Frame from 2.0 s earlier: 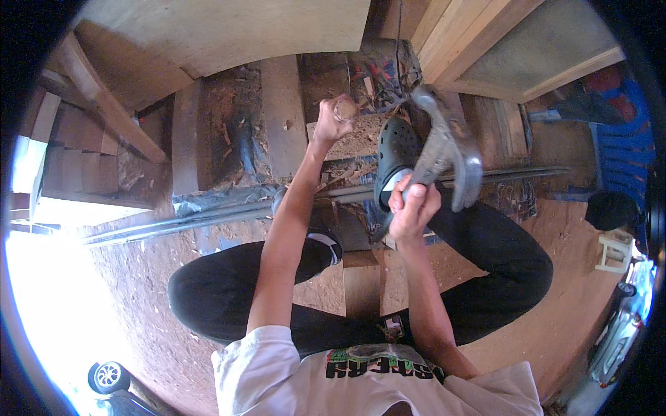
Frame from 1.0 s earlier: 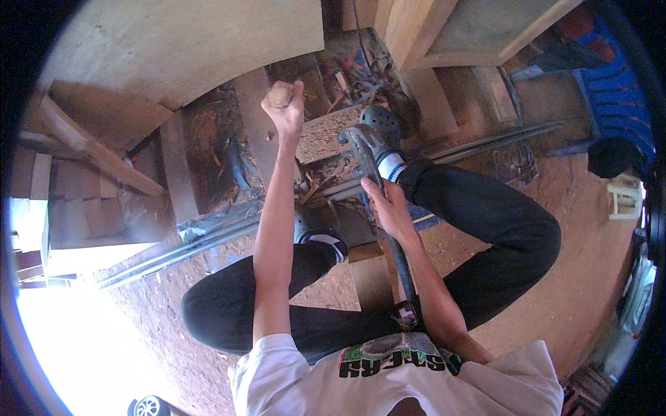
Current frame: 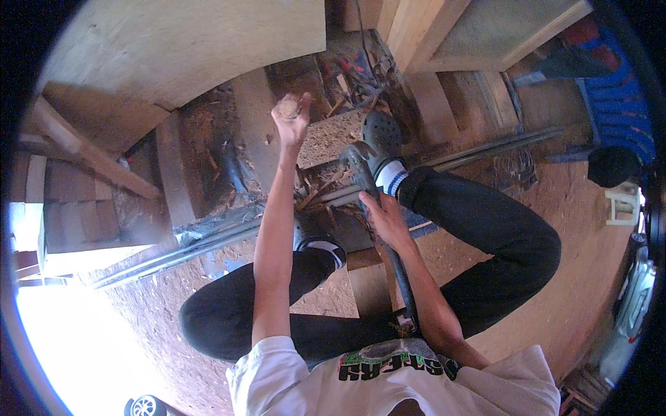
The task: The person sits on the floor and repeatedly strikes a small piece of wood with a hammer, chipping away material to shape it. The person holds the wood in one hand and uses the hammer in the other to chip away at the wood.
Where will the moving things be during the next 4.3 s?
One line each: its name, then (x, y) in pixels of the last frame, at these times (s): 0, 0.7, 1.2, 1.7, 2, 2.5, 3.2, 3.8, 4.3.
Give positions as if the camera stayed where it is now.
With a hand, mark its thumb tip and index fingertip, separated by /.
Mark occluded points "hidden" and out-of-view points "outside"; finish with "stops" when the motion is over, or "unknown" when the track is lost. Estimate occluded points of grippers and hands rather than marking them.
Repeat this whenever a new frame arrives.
claw hammer: (374, 194) (356, 152) (390, 197) (394, 199) (391, 204) (388, 205) (372, 171) (318, 172) (362, 185)
wooden-handled chisel: (290, 109) (307, 114) (246, 130) (279, 116) (268, 134) (266, 137) (269, 140) (289, 133) (265, 145)
left hand: (308, 95)/(303, 108) (326, 112)/(322, 108) (248, 110)/(253, 123) (298, 101)/(289, 112) (286, 117)/(281, 129) (282, 120)/(279, 134) (285, 126)/(283, 139) (301, 127)/(299, 135) (280, 129)/(277, 139)
right hand: (362, 195)/(370, 206) (340, 148)/(356, 162) (387, 194)/(388, 215) (383, 197)/(389, 212) (372, 204)/(383, 212) (367, 207)/(376, 213) (357, 190)/(362, 190) (304, 194)/(321, 193) (346, 190)/(356, 207)

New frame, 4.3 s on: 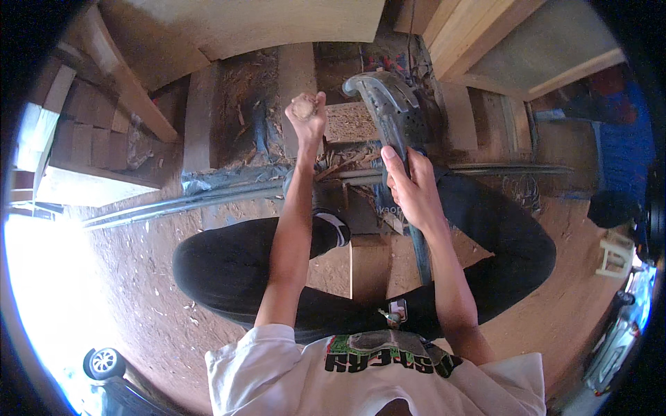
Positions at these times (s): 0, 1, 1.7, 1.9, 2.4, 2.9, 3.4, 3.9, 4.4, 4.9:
claw hammer: (399, 152) (398, 139) (404, 152) (404, 154) (391, 161) (388, 136) (404, 145) (400, 159) (408, 140) (380, 149)
wooden-handled chisel: (304, 108) (316, 116) (291, 114) (290, 107) (310, 113) (316, 109) stops
left hand: (322, 96)/(317, 105) (333, 111)/(327, 121) (306, 104)/(304, 113) (305, 93)/(302, 103) (329, 104)/(311, 104) (334, 106)/(328, 112) (330, 104)/(316, 105) (330, 98)/(323, 111) (329, 103)/(324, 114) (335, 107)/(326, 106)
right hand: (385, 151)/(387, 172) (378, 165)/(374, 163) (396, 148)/(396, 172) (399, 153)/(398, 176) (383, 159)/(384, 180) (374, 149)/(376, 155) (393, 143)/(400, 170) (394, 159)/(395, 183) (400, 147)/(403, 170) (374, 153)/(374, 167)

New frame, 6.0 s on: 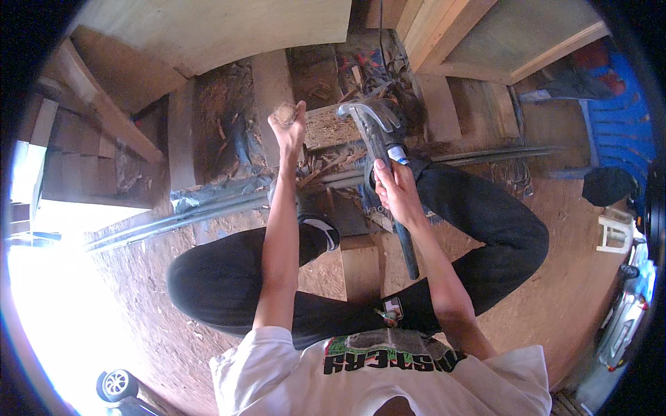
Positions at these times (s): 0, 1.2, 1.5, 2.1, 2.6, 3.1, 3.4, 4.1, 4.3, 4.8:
claw hammer: (381, 161) (380, 166) (374, 167) (374, 167) (349, 143) (394, 163) (390, 171) (385, 171) (384, 158) (347, 147)
wooden-handled chisel: (285, 115) (258, 127) (253, 106) (284, 121) (300, 118) (274, 119) (254, 98) (286, 123) (290, 123) (296, 122)
left hand: (302, 103)/(294, 110) (256, 108)/(254, 119) (270, 92)/(261, 96) (302, 111)/(289, 112) (316, 112)/(309, 121) (288, 99)/(287, 117) (277, 83)/(272, 99) (304, 112)/(301, 122) (309, 114)/(304, 122) (313, 113)/(309, 117)
right hand: (375, 161)/(377, 179) (379, 165)/(381, 185) (372, 167)/(373, 185) (370, 167)/(374, 183) (335, 152)/(350, 158) (397, 161)/(389, 184) (393, 168)/(385, 190) (386, 169)/(382, 191) (383, 163)/(382, 182) (336, 146)/(351, 164)

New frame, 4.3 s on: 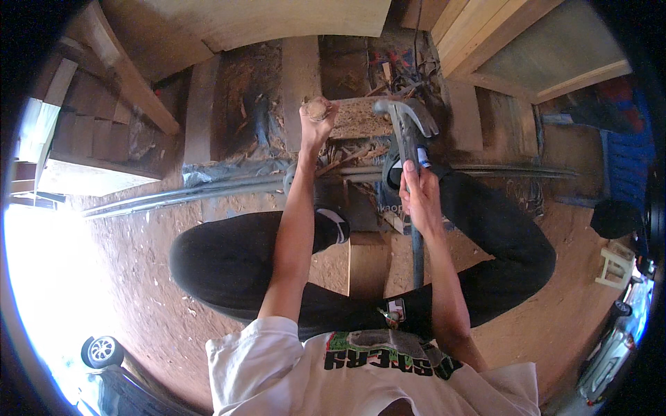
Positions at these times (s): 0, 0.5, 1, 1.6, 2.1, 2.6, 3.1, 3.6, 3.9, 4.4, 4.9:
claw hammer: (409, 158) (374, 142) (411, 164) (399, 168) (408, 143) (385, 140) (407, 164) (402, 166) (401, 168) (400, 166) (374, 151)
wooden-handled chisel: (316, 110) (322, 109) (273, 93) (309, 108) (318, 108) (323, 108) (243, 97) (309, 118) (307, 114) (319, 115) (332, 121)
left hand: (337, 104)/(331, 111) (340, 103)/(336, 107) (281, 76)/(277, 86) (324, 94)/(308, 99) (329, 96)/(318, 103) (337, 99)/(330, 110) (248, 72)/(246, 88) (327, 111)/(311, 111) (325, 104)/(315, 113) (339, 113)/(321, 108) (354, 123)/(347, 112)
right hand: (408, 163)/(403, 182) (364, 139)/(375, 159) (415, 161)/(405, 182) (402, 166)/(397, 188) (407, 152)/(400, 170) (388, 141)/(387, 166) (415, 160)/(402, 185) (409, 163)/(399, 186) (408, 164)/(398, 187) (405, 161)/(399, 187) (363, 150)/(378, 170)

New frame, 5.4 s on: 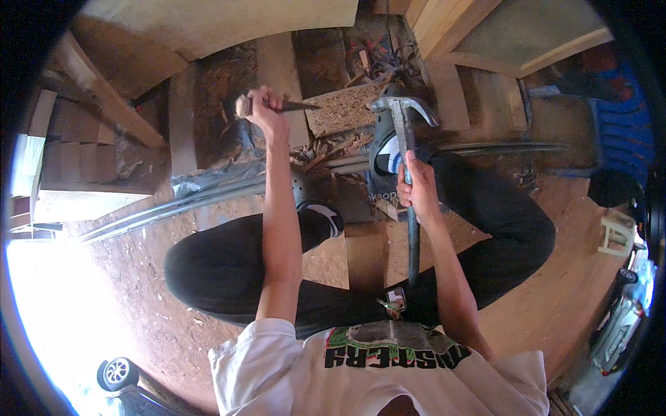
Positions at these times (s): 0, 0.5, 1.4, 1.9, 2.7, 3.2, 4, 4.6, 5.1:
claw hammer: (407, 154) (398, 155) (396, 157) (391, 159) (361, 134) (395, 155) stops
wooden-handled chisel: (258, 106) (285, 108) (297, 108) (301, 109) (309, 109) (302, 93) (288, 93) (292, 96) (295, 96)
left hand: (268, 88)/(264, 99) (301, 99)/(289, 99) (314, 104)/(302, 103) (317, 105)/(311, 112) (327, 110)/(319, 116) (318, 90)/(314, 99) (306, 87)/(303, 94) (313, 90)/(305, 96) (315, 93)/(302, 92)
right hand: (410, 153)/(403, 176) (402, 154)/(398, 179) (399, 153)/(394, 177) (393, 156)/(390, 181) (342, 140)/(357, 151) (396, 151)/(397, 179) stops

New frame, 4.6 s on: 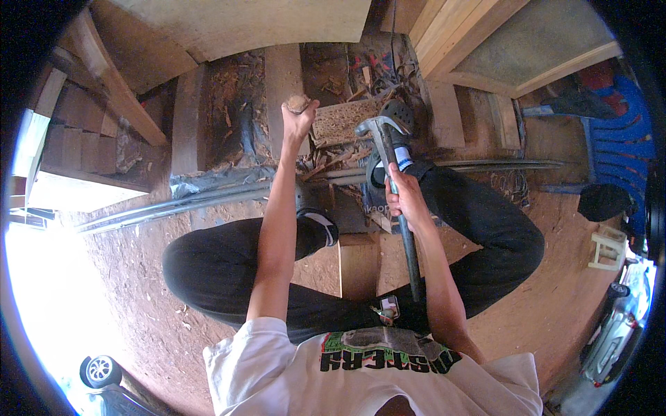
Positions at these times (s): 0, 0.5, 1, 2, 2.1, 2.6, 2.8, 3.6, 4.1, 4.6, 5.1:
claw hammer: (390, 167) (390, 167) (388, 166) (376, 149) (380, 152) (386, 146) (407, 98) (402, 93) (375, 116) (386, 142) (394, 163)
wooden-handled chisel: (298, 105) (299, 106) (303, 107) (317, 116) (311, 108) (308, 103) (311, 106) (314, 109) (315, 110) (311, 110) (308, 83)
left hand: (318, 101)/(309, 106) (319, 104)/(306, 103) (320, 105)/(309, 102) (330, 115)/(327, 122) (327, 109)/(323, 116) (324, 101)/(317, 102) (327, 104)/(320, 105) (326, 109)/(325, 114) (329, 110)/(324, 115) (325, 111)/(321, 112) (320, 79)/(315, 86)
right hand: (392, 164)/(389, 188) (393, 164)/(391, 189) (389, 163)/(390, 188) (370, 148)/(377, 174) (376, 150)/(382, 178) (377, 148)/(381, 171) (398, 118)/(395, 148) (384, 110)/(385, 141) (371, 119)/(383, 149) (379, 140)/(389, 169) (396, 161)/(395, 189)

